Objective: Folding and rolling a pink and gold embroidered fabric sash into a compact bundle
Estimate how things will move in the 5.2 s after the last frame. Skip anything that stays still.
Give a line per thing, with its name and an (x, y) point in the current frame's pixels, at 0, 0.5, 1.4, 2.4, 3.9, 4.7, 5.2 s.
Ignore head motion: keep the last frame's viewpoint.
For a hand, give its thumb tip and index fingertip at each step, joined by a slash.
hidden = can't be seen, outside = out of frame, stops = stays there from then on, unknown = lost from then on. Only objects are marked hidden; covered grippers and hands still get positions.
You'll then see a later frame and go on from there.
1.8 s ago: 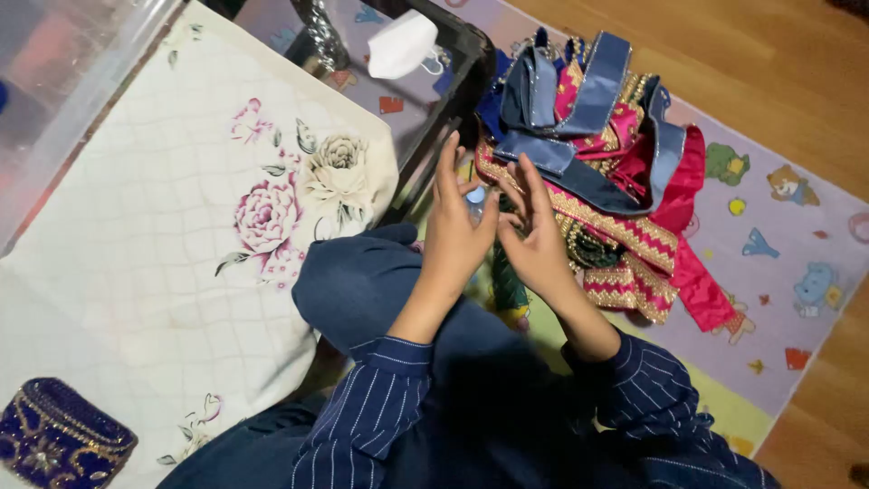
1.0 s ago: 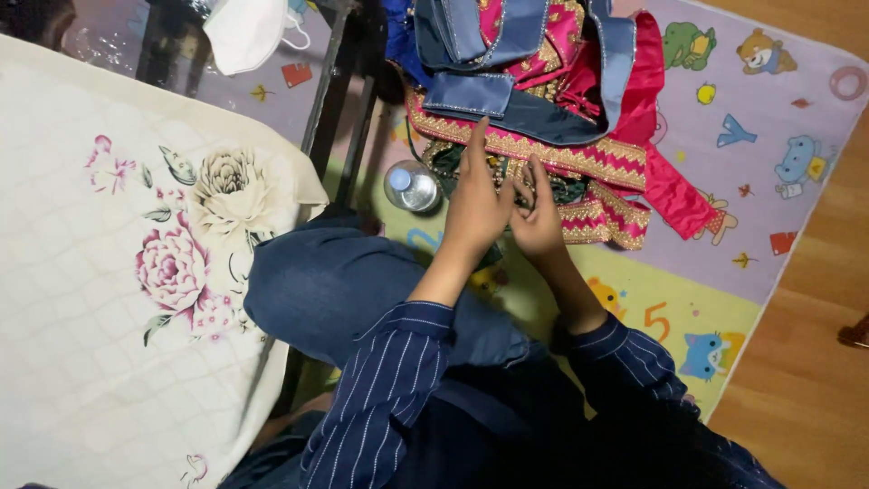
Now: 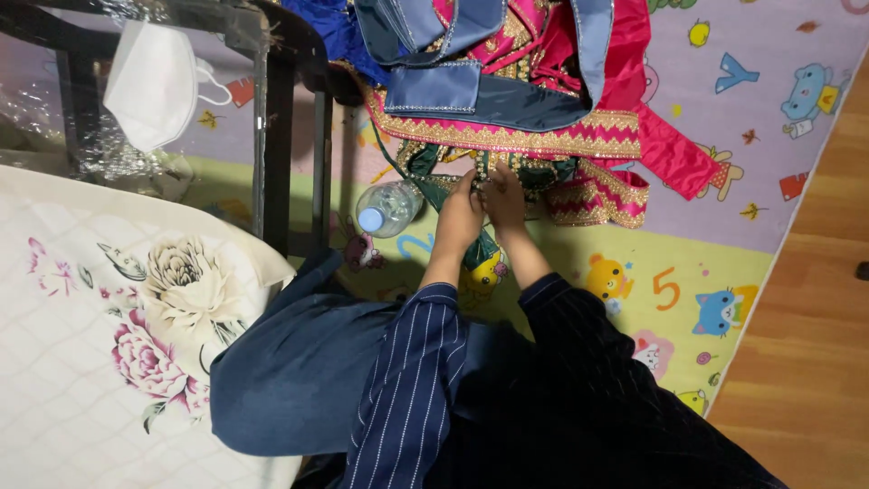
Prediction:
pink and gold embroidered sash: (516, 140) (516, 140) (500, 151) (485, 193) (275, 296) (246, 306) (130, 464)
left hand: (474, 197)/(475, 172) (477, 193)/(476, 169) (466, 186)/(431, 135) (441, 186)/(430, 163) (119, 406)/(162, 299) outside/(8, 443) outside
right hand: (480, 181)/(495, 162) (497, 156)/(490, 159) (506, 172)/(506, 173) (561, 184)/(528, 153) (355, 245)/(381, 203) (508, 173)/(434, 87) (205, 352)/(100, 208)

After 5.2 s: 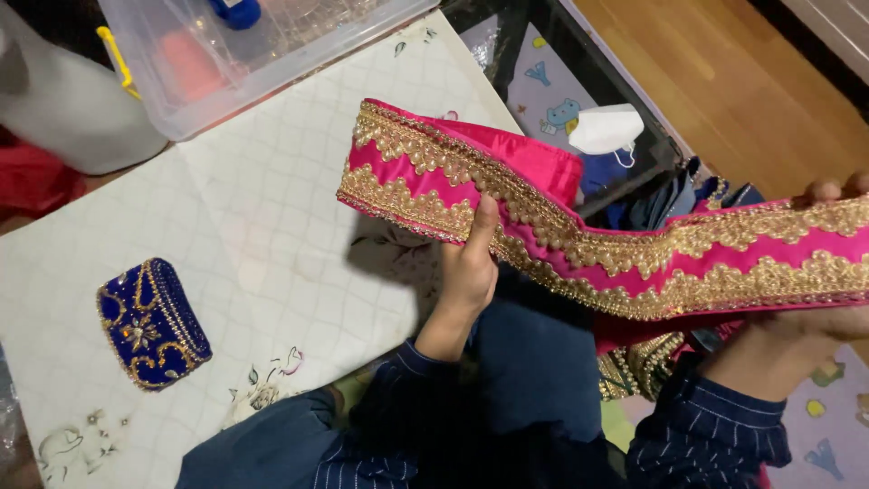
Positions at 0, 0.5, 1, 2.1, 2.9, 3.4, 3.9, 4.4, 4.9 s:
pink and gold embroidered sash: (584, 258) (444, 95) (351, 180) (368, 173) (333, 209) (281, 208) (316, 154) (307, 175) (303, 182)
left hand: (488, 207)/(481, 174) (318, 121)/(355, 121) (335, 168)/(275, 136) (217, 176)/(230, 152) (241, 211)/(289, 208) (258, 213)/(248, 217) (278, 250)/(282, 232) (303, 271)/(300, 245) (316, 255)/(315, 231)
right hand: outside (565, 182)/(541, 43) (343, 216)/(304, 192) (399, 225)/(396, 205) (369, 219)/(358, 204) (339, 314)/(347, 292) (342, 173)/(345, 192) (342, 213)/(342, 188) (331, 212)/(339, 210)

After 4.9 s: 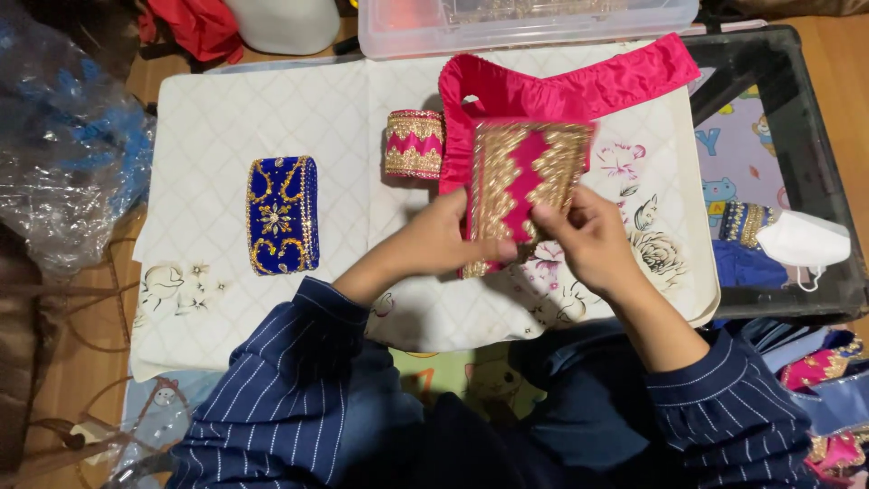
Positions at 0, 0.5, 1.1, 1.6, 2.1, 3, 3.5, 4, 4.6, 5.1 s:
pink and gold embroidered sash: (523, 170) (537, 162) (534, 164) (516, 172) (516, 167) (516, 190) (518, 185) (541, 177) (519, 163) (486, 173)
left hand: (506, 249)/(509, 223) (495, 246)/(462, 238) (478, 210)/(477, 222) (507, 225)/(496, 220) (507, 205)/(493, 168) (499, 189)/(505, 204) (516, 200)/(509, 184) (546, 242)/(526, 229) (505, 218)/(491, 186) (478, 229)/(486, 209)
right hand: (530, 210)/(534, 210) (567, 189)/(569, 194) (572, 190)/(558, 193) (568, 212)/(556, 237) (563, 215)/(544, 181) (564, 186)/(542, 209) (575, 174)/(544, 187) (636, 169)/(593, 182) (556, 171)/(547, 152) (528, 228)/(525, 174)

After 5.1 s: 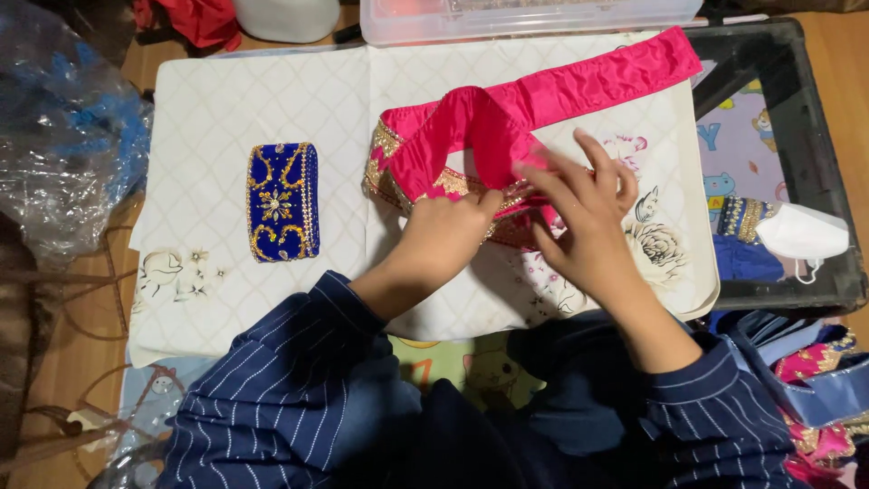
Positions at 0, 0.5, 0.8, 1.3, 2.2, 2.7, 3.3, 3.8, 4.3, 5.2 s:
pink and gold embroidered sash: (489, 163) (489, 172) (461, 171) (459, 150) (527, 183) (519, 206) (505, 176) (507, 179) (472, 169) (478, 161)
left hand: (479, 220)/(488, 200) (457, 246)/(467, 201) (446, 169)/(463, 145) (499, 210)/(502, 187) (472, 197)/(497, 188) (469, 188)/(528, 165) (477, 189)/(485, 150) (497, 222)/(484, 158) (494, 204)/(505, 198) (432, 163)/(399, 108)
right hand: (530, 218)/(528, 164) (555, 185)/(549, 188) (570, 177)/(563, 182) (566, 178)/(579, 163) (585, 160)/(566, 187) (546, 199)/(541, 221) (538, 238)/(529, 222) (512, 210)/(518, 189) (530, 215)/(526, 183) (528, 229)/(521, 225)

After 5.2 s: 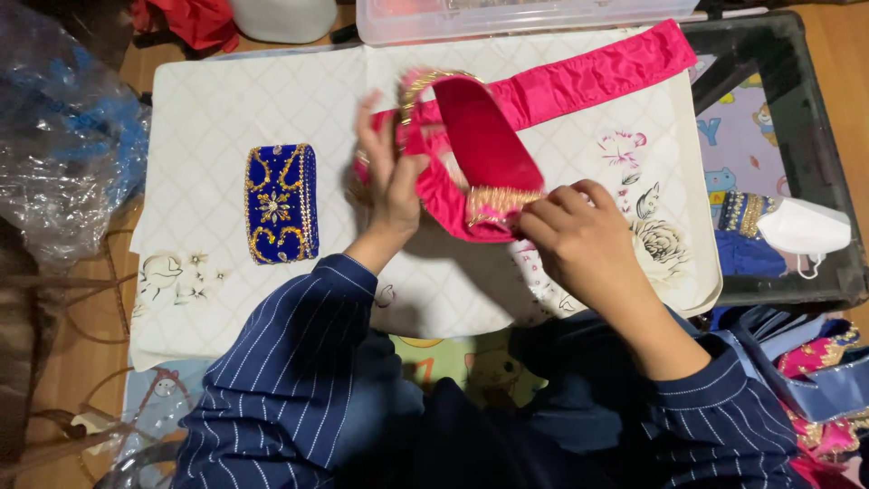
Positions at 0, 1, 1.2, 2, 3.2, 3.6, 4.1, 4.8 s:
pink and gold embroidered sash: (475, 156) (464, 157) (458, 165) (464, 157) (460, 155) (459, 158) (468, 159) (518, 242)
left hand: (428, 159)/(394, 104) (489, 239)/(484, 217) (482, 249)/(471, 229) (477, 244)/(465, 229) (467, 238)/(461, 229) (473, 245)/(467, 231) (489, 244)/(478, 222) (492, 261)/(500, 217)
right hand: (527, 224)/(520, 219) (512, 228)/(505, 230) (514, 229)/(503, 222) (551, 244)/(529, 205) (540, 230)/(535, 219) (523, 239)/(523, 233) (540, 227)/(542, 198) (554, 248)/(559, 228)

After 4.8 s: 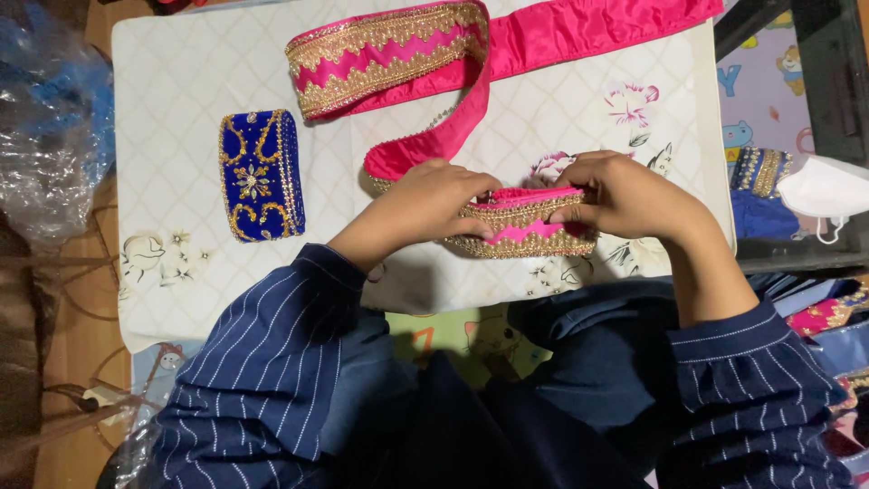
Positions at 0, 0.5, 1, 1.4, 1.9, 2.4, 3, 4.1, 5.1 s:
pink and gold embroidered sash: (516, 217) (531, 224) (521, 197) (522, 203) (508, 146) (497, 135) (519, 137) (508, 144) (547, 123)
left hand: (488, 238)/(497, 190) (504, 226)/(514, 180) (518, 270)/(496, 115) (527, 265)/(525, 124) (478, 183)/(494, 138) (508, 170)/(484, 123) (511, 181)/(500, 127) (503, 145)/(498, 141) (527, 188)/(514, 148)
right hand: (555, 223)/(561, 201) (583, 219)/(572, 208) (577, 203)/(563, 190) (569, 215)/(554, 203) (543, 164)/(521, 155) (526, 141)/(514, 130) (570, 134)/(544, 164) (555, 118)/(539, 159) (614, 110)/(562, 115)

